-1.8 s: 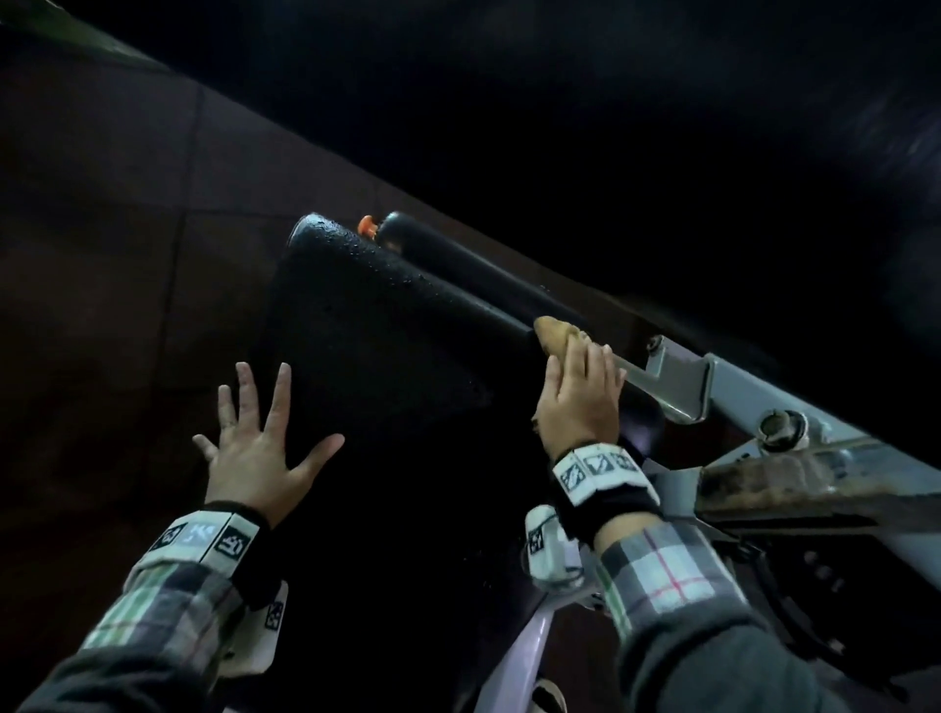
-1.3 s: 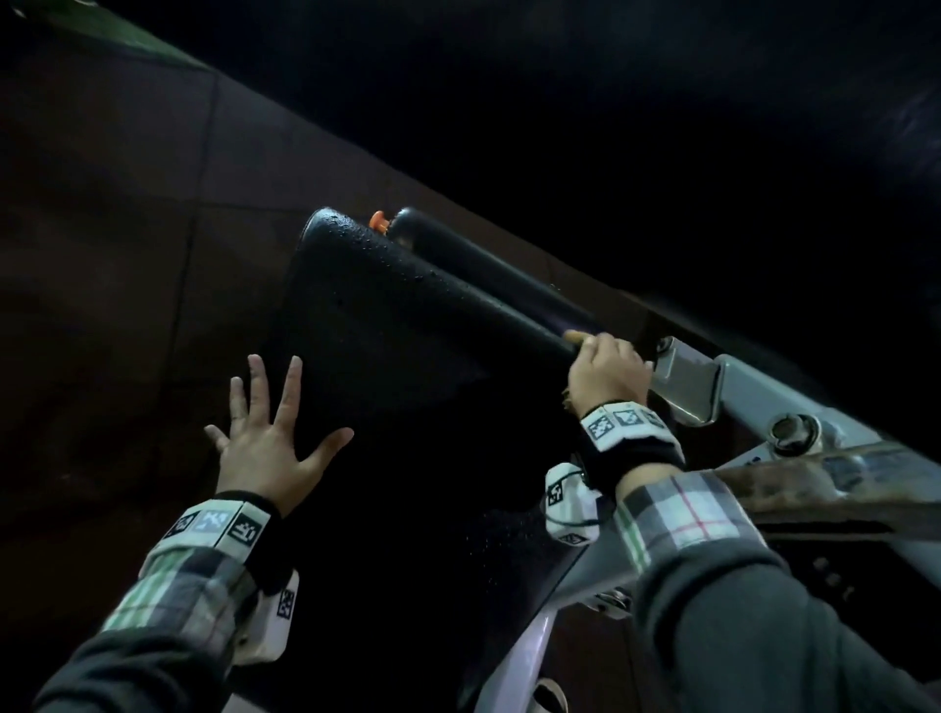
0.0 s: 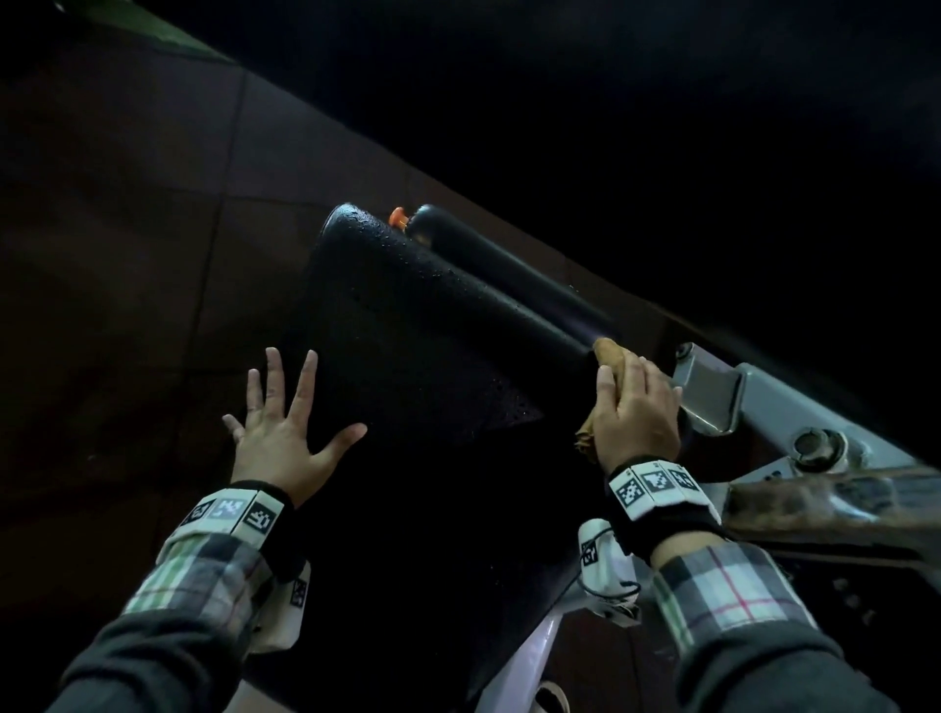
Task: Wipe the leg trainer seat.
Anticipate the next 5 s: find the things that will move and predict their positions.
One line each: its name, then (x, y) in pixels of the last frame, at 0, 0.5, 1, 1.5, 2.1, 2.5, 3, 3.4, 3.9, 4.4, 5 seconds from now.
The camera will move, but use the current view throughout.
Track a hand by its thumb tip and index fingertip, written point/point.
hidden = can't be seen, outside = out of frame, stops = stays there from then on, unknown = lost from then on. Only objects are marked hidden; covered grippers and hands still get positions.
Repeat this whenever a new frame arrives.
tan cleaning cloth: (609, 356) (519, 305) (565, 322) (562, 333) (522, 319) (530, 303) (444, 290) (497, 281) (461, 296) (443, 254) (449, 254)
left hand: (363, 432)/(309, 354) (361, 431)/(310, 354) (361, 431)/(309, 352) (361, 431)/(309, 353) (360, 431)/(308, 353) (359, 431)/(309, 356) (359, 431)/(309, 357) (361, 430)/(309, 356) (359, 430)/(308, 356) (360, 430)/(306, 355) (329, 448)/(282, 380)
right hand: (609, 371)/(627, 357) (522, 318)/(530, 298) (578, 321)/(578, 334) (567, 355)/(574, 325) (524, 355)/(537, 329) (546, 300)/(543, 313) (464, 327)/(454, 283) (507, 282)/(500, 277) (486, 338)/(469, 293) (451, 268)/(449, 246) (460, 257)/(460, 262)

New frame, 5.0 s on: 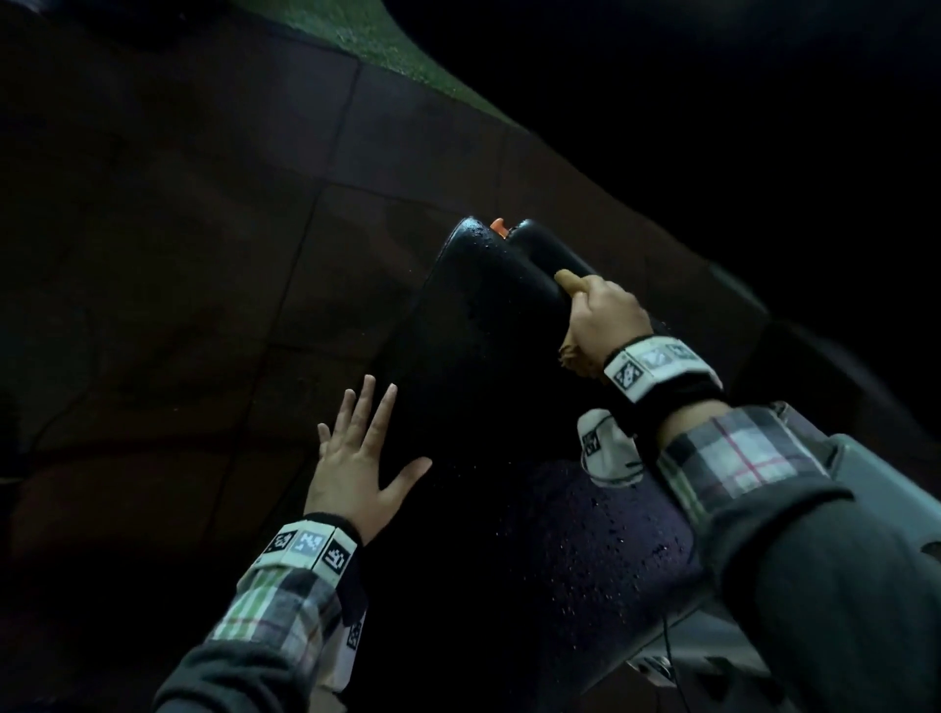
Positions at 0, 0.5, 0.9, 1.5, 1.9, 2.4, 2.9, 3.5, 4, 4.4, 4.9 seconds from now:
tan cleaning cloth: (569, 284) (468, 238) (529, 251) (530, 263) (447, 256) (454, 257) (492, 318) (475, 336) (430, 337) (549, 371) (515, 322)
left hand: (428, 463)/(390, 385) (425, 463)/(388, 386) (425, 464)/(387, 388) (425, 464)/(388, 387) (423, 467)/(372, 389) (402, 500)/(342, 421) stops
right hand: (583, 289)/(577, 292) (487, 270)/(476, 224) (537, 263)/(536, 256) (541, 302)/(536, 244) (476, 290)/(444, 237) (481, 301)/(444, 239) (534, 374)/(485, 304) (521, 386)/(466, 326) (468, 379)/(416, 325) (579, 435)/(540, 367) (550, 375)/(513, 307)

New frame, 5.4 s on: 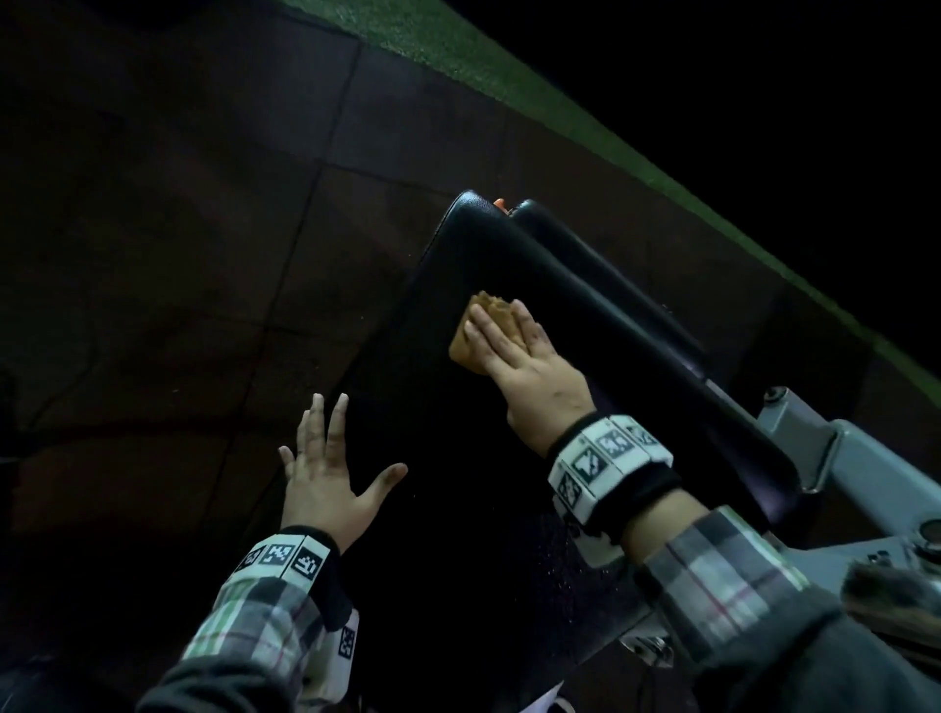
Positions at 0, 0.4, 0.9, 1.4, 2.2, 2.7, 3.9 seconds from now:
tan cleaning cloth: (482, 334) (543, 356) (547, 311) (577, 420) (571, 409) (671, 405) (639, 423)
left hand: (399, 469)/(337, 392) (402, 467)/(338, 393) (402, 467)/(338, 394) (430, 501)/(359, 410) (430, 502)/(360, 408) stops
right hand: (515, 382)/(473, 333) (564, 422)/(532, 363) (572, 361)/(538, 292) (593, 471)/(567, 411) (588, 460)/(561, 399) (688, 465)/(676, 394) (656, 487)/(638, 412)

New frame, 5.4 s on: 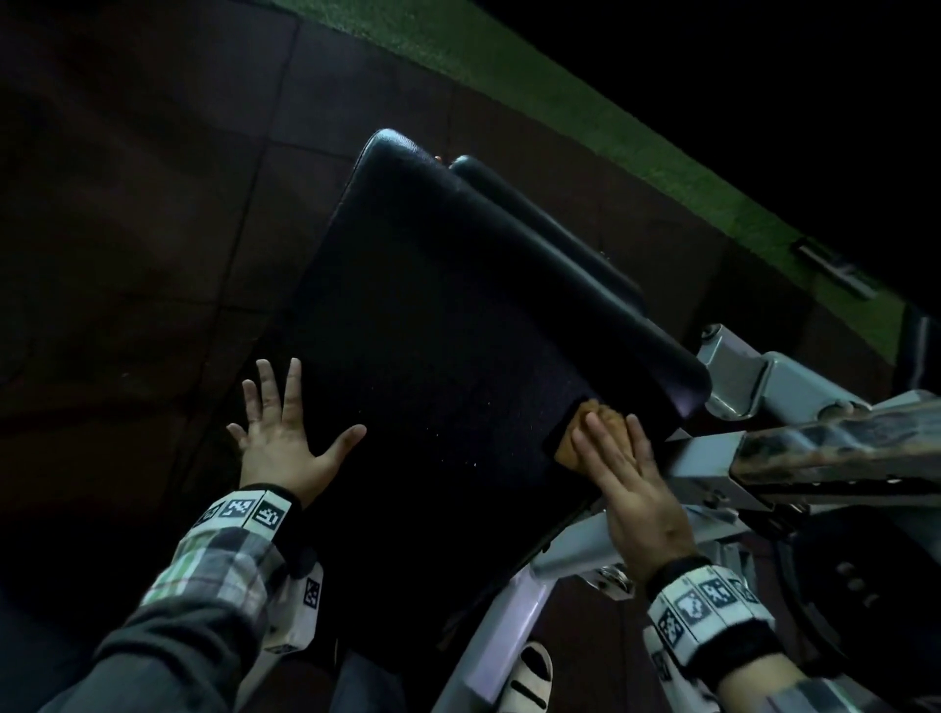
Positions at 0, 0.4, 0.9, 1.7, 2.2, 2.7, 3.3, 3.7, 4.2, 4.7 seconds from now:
tan cleaning cloth: (591, 437) (524, 458) (539, 413) (466, 362) (521, 394) (485, 441) (456, 410) (510, 367) (393, 362) (440, 320)
right hand: (619, 489)/(585, 425) (543, 500)/(504, 452) (551, 452)/(528, 401) (467, 406)/(445, 354) (541, 445)/(503, 382) (505, 480)/(464, 431) (462, 453)/(435, 406) (534, 418)/(494, 357) (399, 402)/(371, 370) (457, 364)/(419, 321)

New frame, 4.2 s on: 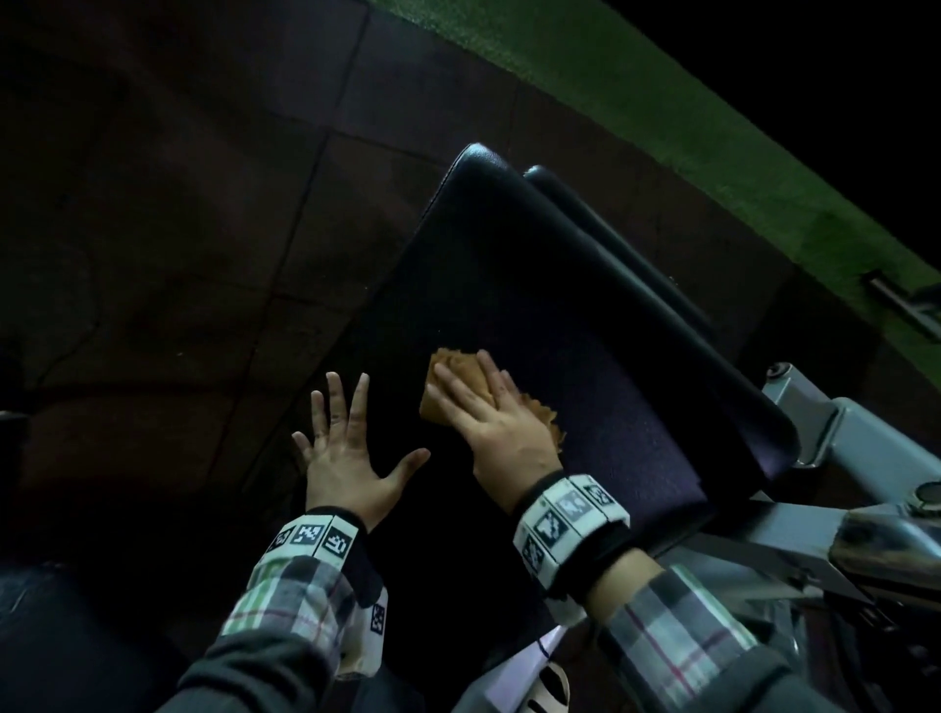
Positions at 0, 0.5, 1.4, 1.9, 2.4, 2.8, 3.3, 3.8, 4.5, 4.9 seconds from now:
tan cleaning cloth: (463, 388) (517, 351) (496, 333) (533, 399) (437, 272) (436, 370) (421, 296) (472, 343) (445, 380) (395, 304)
left hand: (426, 456)/(361, 375) (428, 454)/(363, 374) (436, 453)/(363, 374) (426, 444)/(360, 373) (388, 430)/(316, 377) (392, 428)/(320, 376) (389, 429)/(320, 377) (390, 428)/(320, 376) (386, 423)/(320, 377) (318, 438)/(257, 444)
right hand: (468, 433)/(439, 394) (533, 399)/(494, 348) (509, 380)/(475, 333) (541, 451)/(508, 392) (445, 314)/(407, 260) (449, 405)/(415, 381) (430, 337)/(386, 283) (488, 383)/(446, 351) (461, 411)/(424, 392) (410, 340)/(366, 301)

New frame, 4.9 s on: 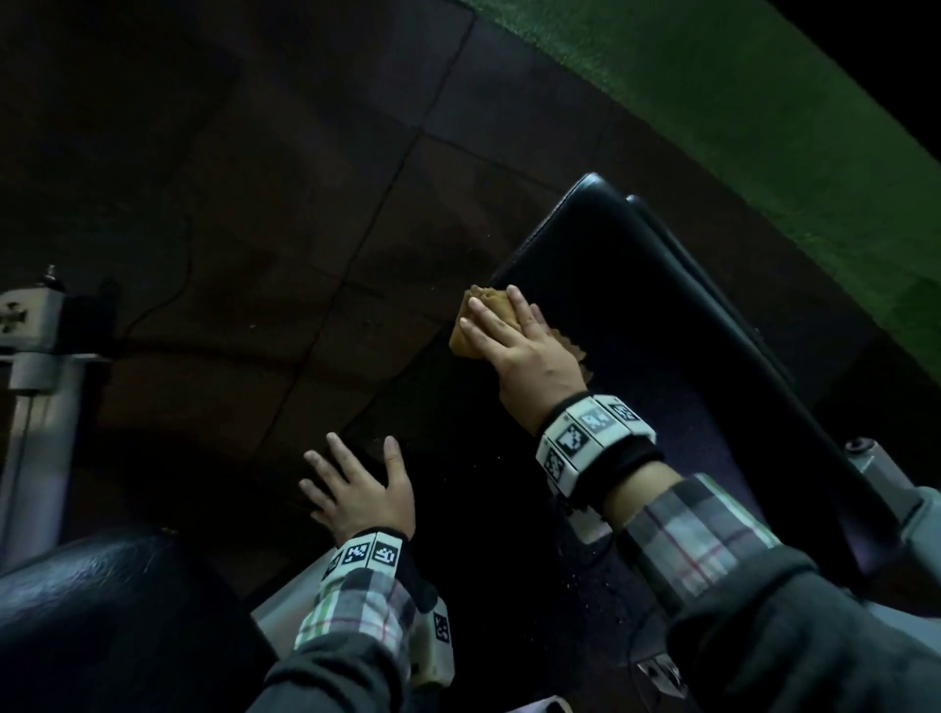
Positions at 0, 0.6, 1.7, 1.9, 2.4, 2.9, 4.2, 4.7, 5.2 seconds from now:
tan cleaning cloth: (491, 323) (496, 416) (453, 376) (483, 441) (482, 421) (552, 455) (580, 583) (561, 542) (612, 516)
right hand: (500, 362)/(463, 316) (511, 453)/(474, 427) (455, 415)/(426, 384) (489, 482)/(461, 451) (474, 470)/(463, 423) (543, 500)/(528, 447) (583, 620)/(556, 565) (563, 591)/(537, 524) (621, 573)/(593, 496)

